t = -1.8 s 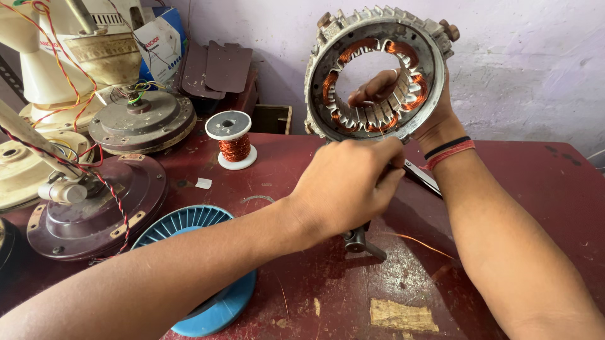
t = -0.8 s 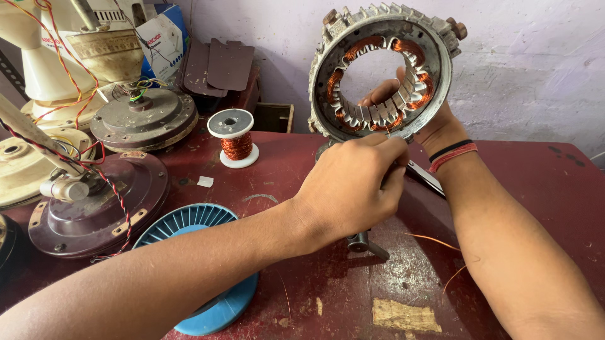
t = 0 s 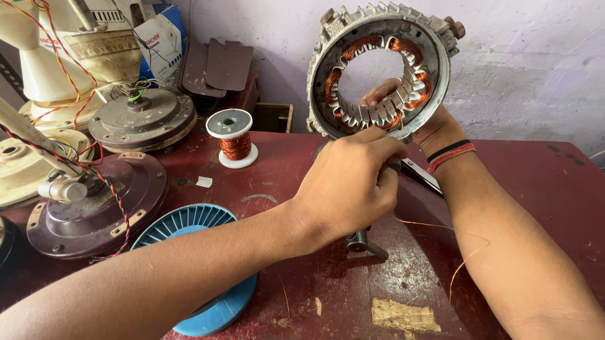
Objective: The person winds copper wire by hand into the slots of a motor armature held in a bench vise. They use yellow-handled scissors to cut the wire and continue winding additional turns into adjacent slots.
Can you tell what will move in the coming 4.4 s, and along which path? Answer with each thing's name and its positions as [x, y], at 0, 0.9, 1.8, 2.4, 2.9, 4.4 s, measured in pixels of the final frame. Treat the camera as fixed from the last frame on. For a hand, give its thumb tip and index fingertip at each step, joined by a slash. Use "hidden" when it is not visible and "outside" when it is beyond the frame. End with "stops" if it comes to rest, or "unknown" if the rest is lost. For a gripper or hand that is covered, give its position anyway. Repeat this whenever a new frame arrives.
thin copper wire strand: [403, 144] [409, 164] [415, 177] [412, 169] [399, 145] [398, 141]
left hand: [383, 171]/[399, 158] [397, 191]/[414, 179] [402, 212]/[424, 196] [409, 207]/[423, 166] [390, 186]/[378, 126] [388, 169]/[378, 127]
right hand: [404, 85]/[381, 96] [416, 69]/[391, 102] [436, 60]/[400, 100] [435, 58]/[397, 99] [415, 65]/[393, 87] [415, 73]/[384, 92]

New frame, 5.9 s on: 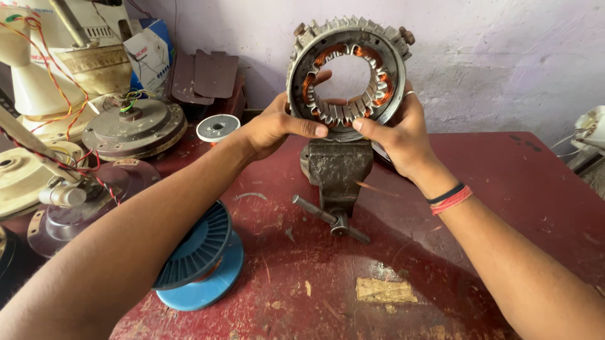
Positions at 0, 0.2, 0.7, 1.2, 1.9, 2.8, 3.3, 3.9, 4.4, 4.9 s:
thin copper wire strand: [367, 156] [368, 161] [365, 165] [370, 164] [365, 163] [362, 161] [362, 168] [364, 164] [355, 137] [367, 152]
left hand: [324, 133]/[329, 75] [322, 134]/[330, 79] [319, 130]/[325, 94] [318, 130]/[329, 96] [317, 131]/[329, 99] [317, 132]/[334, 100] [317, 132]/[330, 83] [319, 125]/[324, 87] [302, 106]/[298, 95] [347, 156]/[366, 124]
right hand: [357, 121]/[371, 79] [356, 119]/[368, 80] [349, 122]/[355, 92] [360, 111]/[379, 69] [367, 111]/[375, 71] [372, 112]/[374, 79] [407, 85]/[410, 61] [372, 164]/[355, 142] [358, 142]/[358, 132] [372, 190]/[359, 185]

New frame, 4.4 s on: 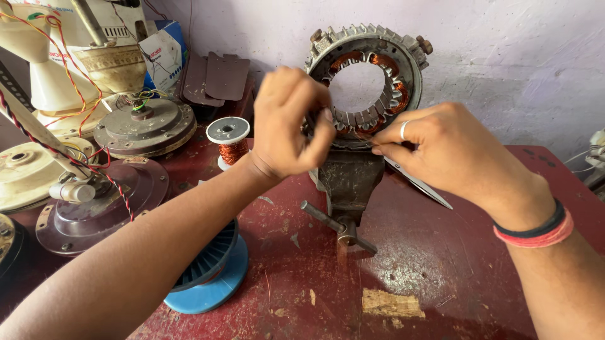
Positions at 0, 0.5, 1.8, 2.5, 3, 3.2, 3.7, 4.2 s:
thin copper wire strand: [372, 149] [383, 165] [397, 115] [376, 115] [382, 115] [391, 122] [379, 144] [373, 133]
left hand: [319, 117]/[316, 106] [363, 168]/[383, 136] [353, 128]/[357, 116] [283, 80]/[283, 57] outside [419, 128]/[361, 158] [391, 138]/[390, 156] [368, 119]/[372, 154]
right hand: [375, 155]/[375, 145] [387, 204]/[374, 199] [418, 118]/[397, 108] [384, 118]/[376, 113] [405, 121]/[388, 115] [417, 113]/[394, 106] [405, 110]/[378, 106] [384, 93]/[373, 92]

